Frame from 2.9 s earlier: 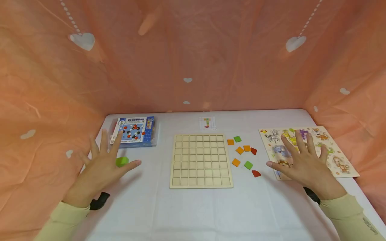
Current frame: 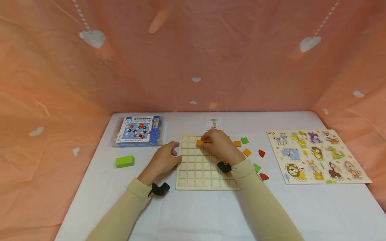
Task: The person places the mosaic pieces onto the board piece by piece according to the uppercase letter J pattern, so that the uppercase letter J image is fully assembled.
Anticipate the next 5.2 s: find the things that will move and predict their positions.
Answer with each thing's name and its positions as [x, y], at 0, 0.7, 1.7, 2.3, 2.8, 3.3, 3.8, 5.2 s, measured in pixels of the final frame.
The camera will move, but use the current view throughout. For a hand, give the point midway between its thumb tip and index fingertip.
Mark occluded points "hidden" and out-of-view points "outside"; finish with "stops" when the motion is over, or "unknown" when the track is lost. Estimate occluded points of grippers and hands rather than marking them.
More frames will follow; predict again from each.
orange square tile: [247, 153] [247, 153] [247, 153] [247, 153] [247, 153] [247, 152] [247, 152] [223, 145]
right hand: [198, 143] [197, 145] [198, 145] [198, 145] [200, 145] [238, 146] [244, 153] [221, 145]

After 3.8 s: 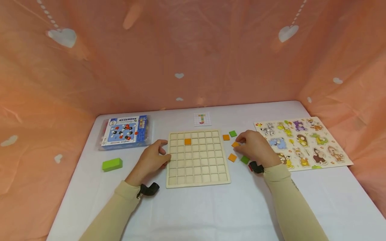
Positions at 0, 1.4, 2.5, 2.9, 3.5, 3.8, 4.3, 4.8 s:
orange square tile: [236, 145] [212, 139] [202, 141] stops
right hand: [233, 146] [210, 140] [200, 141] [200, 141] [200, 141] [216, 135] [231, 132] [232, 134]

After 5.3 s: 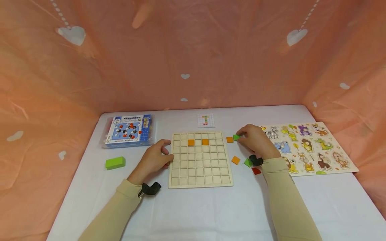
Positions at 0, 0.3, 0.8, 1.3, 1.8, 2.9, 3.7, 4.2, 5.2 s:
green square tile: [236, 137] [234, 136] [210, 139] [199, 141] stops
orange square tile: [229, 139] [229, 139] [229, 139] [229, 139] [229, 139] hidden [229, 139] [230, 140] [202, 147]
right hand: [235, 138] [232, 137] [208, 141] [197, 143] [196, 143] [199, 141] [229, 139] [229, 140] [201, 149]

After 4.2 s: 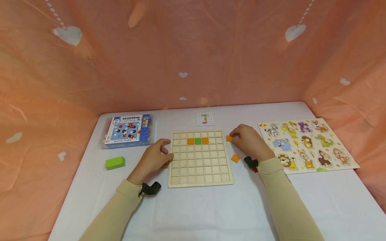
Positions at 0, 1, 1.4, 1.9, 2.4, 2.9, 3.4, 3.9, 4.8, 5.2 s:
orange square tile: [229, 138] [202, 146] [198, 147] stops
right hand: [228, 138] [201, 148] [197, 148] [197, 148] [197, 148] [197, 149] [202, 146] [228, 146] [248, 164] [248, 163]

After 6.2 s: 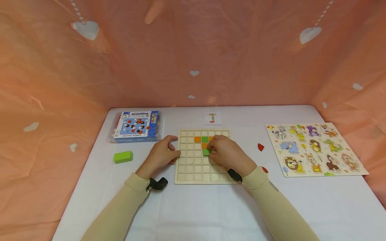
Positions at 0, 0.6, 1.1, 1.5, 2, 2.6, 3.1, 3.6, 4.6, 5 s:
orange square tile: hidden hidden hidden hidden hidden [242, 159] [242, 158] [242, 156] [207, 160] [206, 160]
right hand: [208, 152] [207, 153] [207, 152] [209, 152] [220, 146] [244, 159] [242, 160] [242, 158] [207, 162] [206, 161]

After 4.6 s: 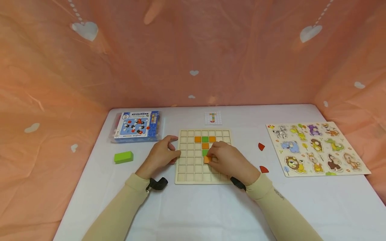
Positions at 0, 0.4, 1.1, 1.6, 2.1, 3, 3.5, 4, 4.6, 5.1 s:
red quarter-circle tile: [264, 169] [264, 169] [264, 169] [264, 169] [264, 169] [264, 169] [264, 169] [264, 169] [256, 170] [252, 165]
right hand: [207, 161] [206, 161] [206, 161] [207, 161] [207, 162] [208, 160] [226, 154] [260, 161] [254, 170] [249, 167]

